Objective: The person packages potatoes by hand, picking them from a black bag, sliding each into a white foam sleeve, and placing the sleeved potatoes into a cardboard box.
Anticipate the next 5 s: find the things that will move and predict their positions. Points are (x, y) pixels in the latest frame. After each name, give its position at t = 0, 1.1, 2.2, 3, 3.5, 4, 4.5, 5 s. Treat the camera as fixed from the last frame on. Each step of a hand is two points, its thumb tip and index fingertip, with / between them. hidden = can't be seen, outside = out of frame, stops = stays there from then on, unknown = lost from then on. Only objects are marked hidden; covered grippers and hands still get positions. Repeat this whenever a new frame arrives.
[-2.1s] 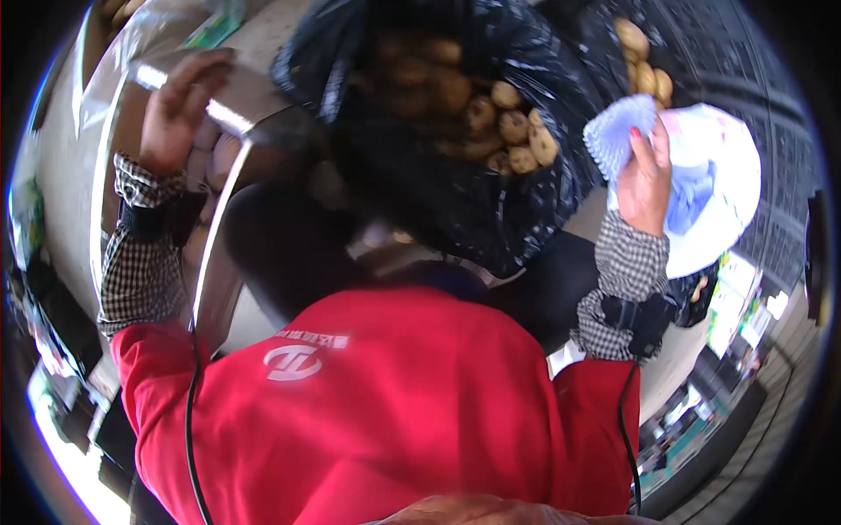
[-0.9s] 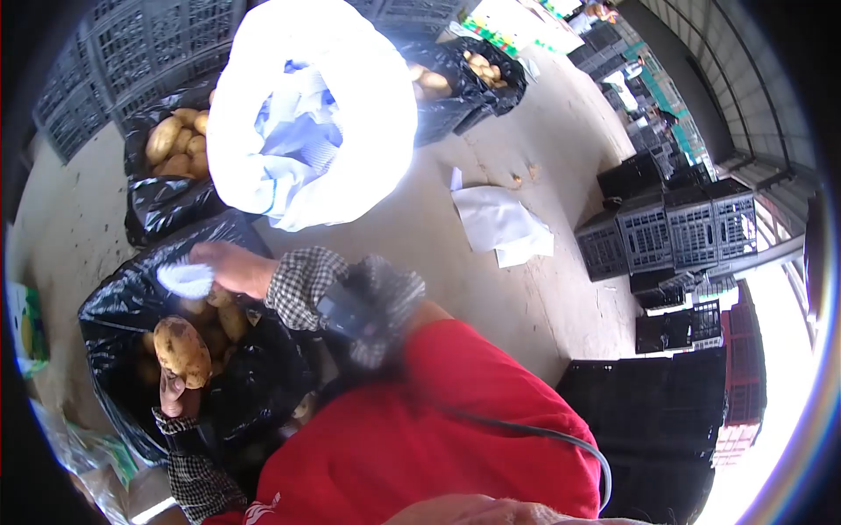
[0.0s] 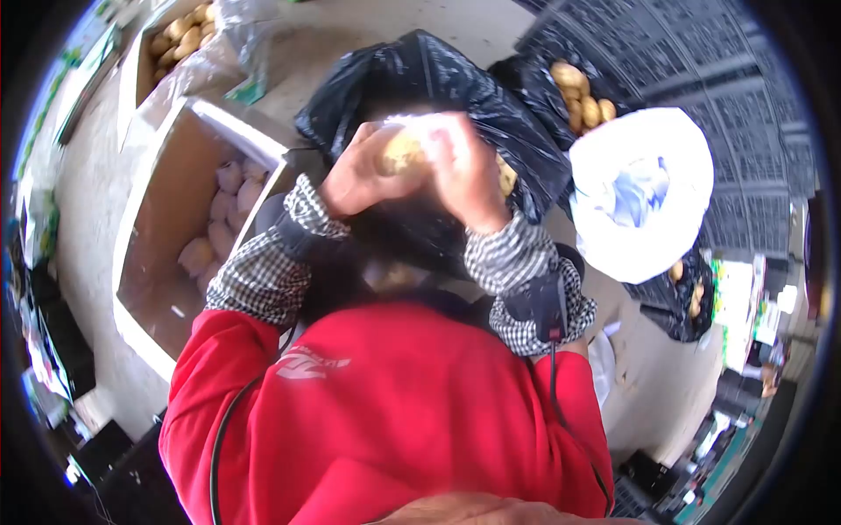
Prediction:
white foam net sleeve: hidden hidden hidden (580, 173) (520, 155) (531, 150) (573, 168) (491, 185)
left hand: (415, 186)/(409, 130) (358, 156)/(367, 152) (490, 153)/(488, 158) (471, 167)/(479, 188) (450, 151)/(471, 170) (451, 162)/(467, 151) (444, 169)/(478, 168) (445, 172)/(485, 170)
right hand: (427, 136)/(431, 126) (607, 170)/(603, 169) (637, 207)/(637, 207) (593, 174)/(598, 166) (539, 172)/(526, 172) (545, 176)/(531, 181) (575, 188)/(567, 181) (480, 201)/(484, 187)

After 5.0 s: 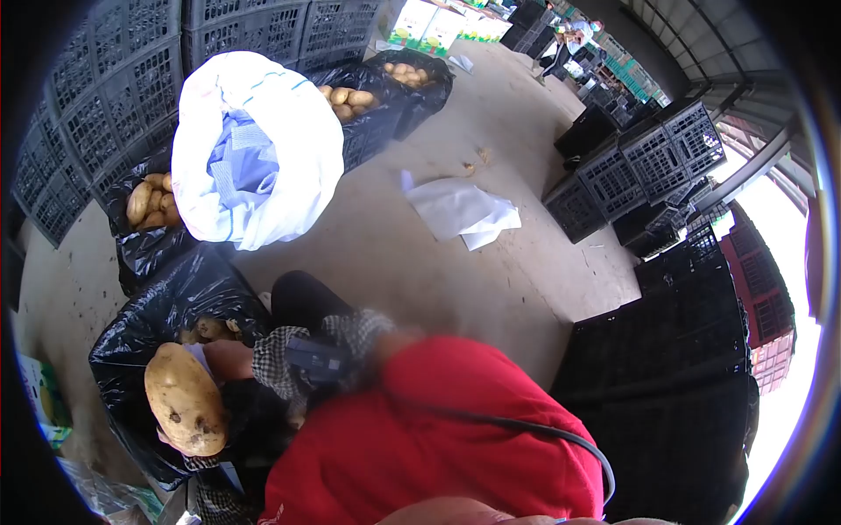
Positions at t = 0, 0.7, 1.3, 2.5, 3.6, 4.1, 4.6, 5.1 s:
large blemished potato: (185, 399) (195, 397) (189, 388) (348, 242) hidden hidden hidden hidden
white foam net sleeve: (198, 356) (211, 350) (189, 388) (337, 226) hidden hidden hidden hidden
dirt-speckled yellow potato: hidden hidden hidden hidden hidden (180, 340) (181, 365) (171, 488)
white foam net sleeve: hidden hidden hidden hidden hidden (246, 164) (192, 305) (140, 472)
left hand: (172, 432)/(174, 385) (169, 426)/(182, 393) (164, 414)/(176, 387) (167, 323)/(168, 313) (227, 335)/(220, 331) (163, 341)/(179, 331) (188, 376)/(170, 347) (170, 511)/(141, 494)
right hand: (211, 371)/(201, 362) (193, 336)/(193, 329) (219, 439)/(213, 435) (355, 227)/(343, 227) (286, 205)/(280, 199) (253, 165)/(243, 156) (193, 283)/(184, 281) (132, 443)/(133, 445)

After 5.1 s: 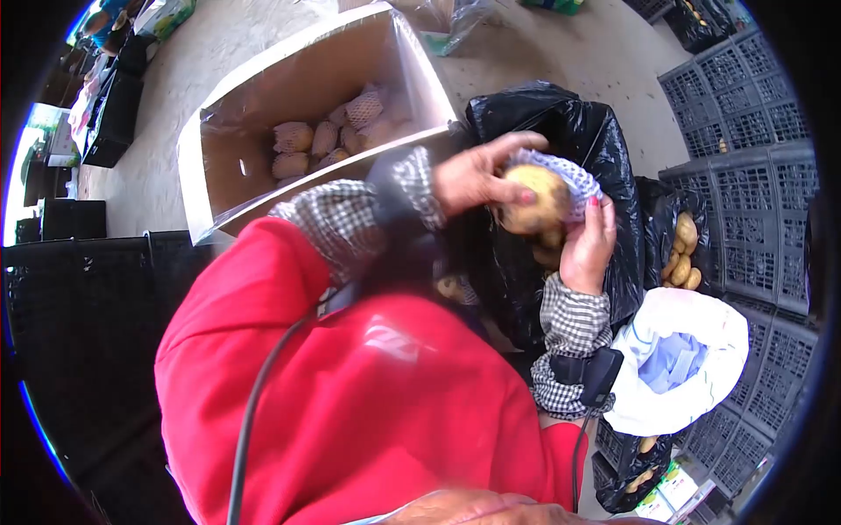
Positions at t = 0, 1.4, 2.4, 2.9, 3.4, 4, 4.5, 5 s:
long smooth yellow potato: hidden hidden (577, 229) (598, 279) (602, 273) (490, 122) (335, 148) hidden
white foam net sleeve: (584, 332) (584, 332) (616, 363) (653, 334) (619, 259) (502, 107) (339, 138) hidden
left hand: (534, 198)/(542, 145) (548, 278)/(552, 273) (615, 232)/(607, 218) (607, 280)/(624, 276) (598, 254)/(624, 260) (466, 101)/(484, 85) (321, 125)/(321, 127) (526, 184)/(535, 177)
right hand: (593, 198)/(583, 185) (566, 337)/(574, 337) (613, 376)/(617, 369) (657, 340)/(662, 330) (639, 287)/(618, 265) (577, 171)/(585, 150) (621, 217)/(614, 211) (663, 314)/(662, 308)

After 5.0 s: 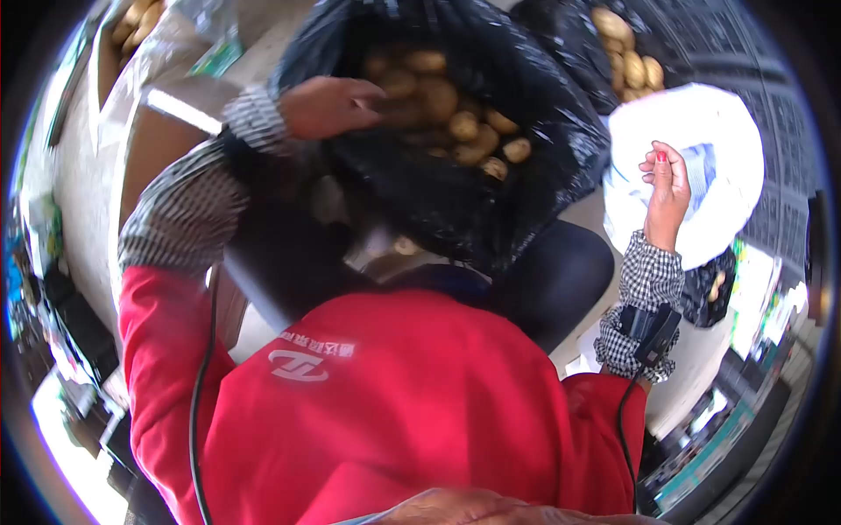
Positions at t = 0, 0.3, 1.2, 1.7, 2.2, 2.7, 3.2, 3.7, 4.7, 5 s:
plump yellow potato: hidden hidden (496, 124) (565, 228) (357, 265) (155, 200) hidden hidden hidden hidden
white foam net sleeve: hidden hidden (684, 166) (602, 208) (487, 162) (154, 202) hidden hidden hidden hidden
white foam net sleeve: hidden hidden hidden hidden hidden hidden hidden hidden (620, 167) (592, 155)
left hand: (357, 119)/(366, 97) (437, 137)/(457, 121) (478, 111)/(493, 117) (538, 262)/(580, 195) (322, 311)/(388, 193) (154, 218)/(156, 190) (410, 111)/(419, 98) (446, 97)/(447, 85) (428, 140)/(439, 120) (492, 184)/(517, 151)
right hand: (659, 155)/(652, 145) (676, 211)/(678, 202) (665, 178)/(672, 168) (620, 191)/(617, 181) (450, 163)/(398, 135) (269, 196)/(251, 191) (691, 188)/(690, 178) (661, 169)/(670, 174) (639, 182)/(636, 169) (619, 163)/(613, 150)

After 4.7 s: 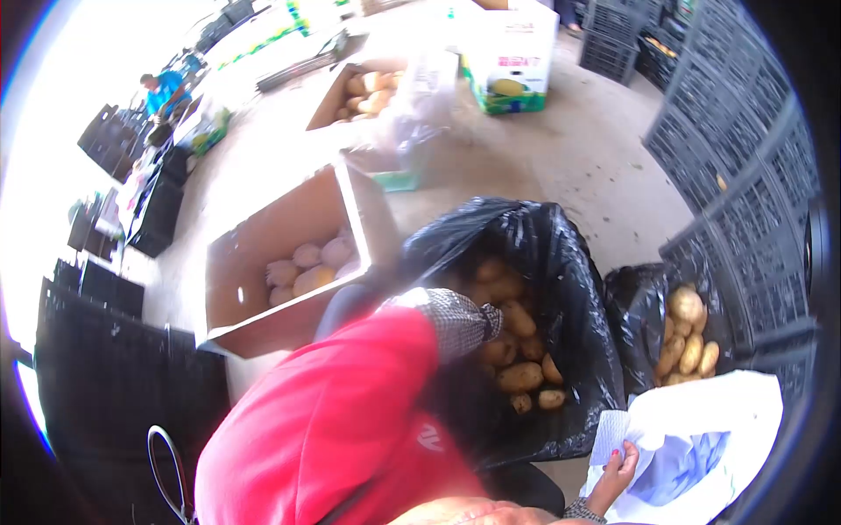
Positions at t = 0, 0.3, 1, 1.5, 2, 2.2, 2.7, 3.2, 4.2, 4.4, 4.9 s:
white foam net sleeve: (612, 438) (586, 418) (472, 331) (366, 237) (276, 291) (279, 277) stops
large oval potato: hidden (510, 385) (453, 383) (358, 246) (267, 292) (281, 276) stops
medium yellow potato: hidden hidden hidden hidden hidden hidden hidden hidden (498, 351) (491, 361) (401, 387)
white foam net sleeve: hidden hidden hidden hidden hidden hidden hidden hidden hidden (678, 451) (490, 389)
left hand: (492, 354)/(510, 344) (489, 401)/(524, 391) (392, 368)/(446, 371) (289, 238)/(313, 230) (259, 289)/(262, 277) (284, 302)/(289, 295) (456, 311)/(472, 305) (492, 298)/(509, 284) (494, 357)/(521, 341) (478, 385)/(520, 346) (377, 420)/(441, 369)
right hand: (617, 455)/(624, 444) (596, 431)/(598, 421) (491, 386)/(488, 356) (362, 348)/(353, 331) (470, 337)/(470, 326) (490, 340)/(491, 330) (633, 433)/(637, 425) (671, 470)/(686, 463) (689, 459)/(702, 453) (678, 452)/(691, 440) (506, 400)/(513, 385)

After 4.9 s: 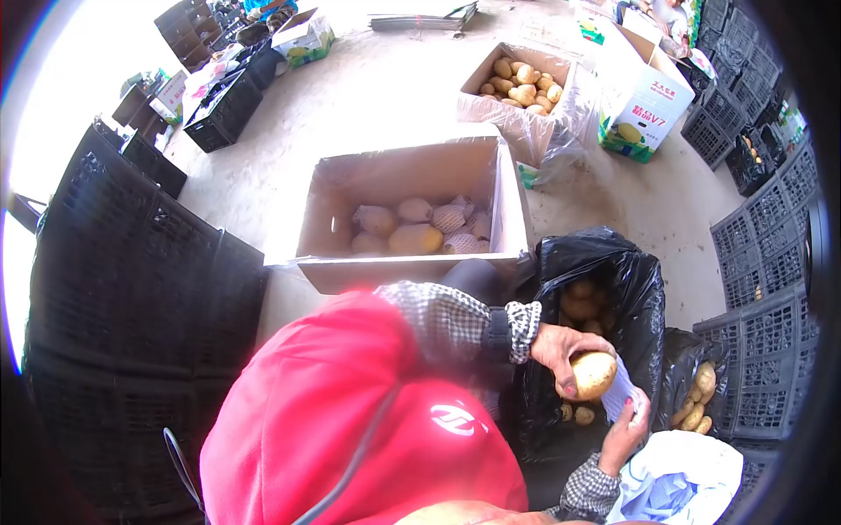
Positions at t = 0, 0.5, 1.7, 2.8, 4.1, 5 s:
medium yellow potato: (587, 375) (570, 373) hidden hidden hidden hidden
large round speckled potato: hidden hidden hidden hidden (591, 415) (552, 268)
white foam net sleeve: hidden hidden hidden hidden (619, 384) (554, 260)
left hand: (569, 401)/(615, 366) (547, 402)/(598, 364) (405, 204)/(414, 196) (576, 327)/(580, 314) (591, 408)/(624, 406) (541, 238)/(546, 233)
right hand: (632, 400)/(635, 390) (624, 400)/(628, 391) (649, 374)/(642, 370) (682, 483)/(687, 483) (629, 409)/(631, 400) (536, 310)/(534, 296)

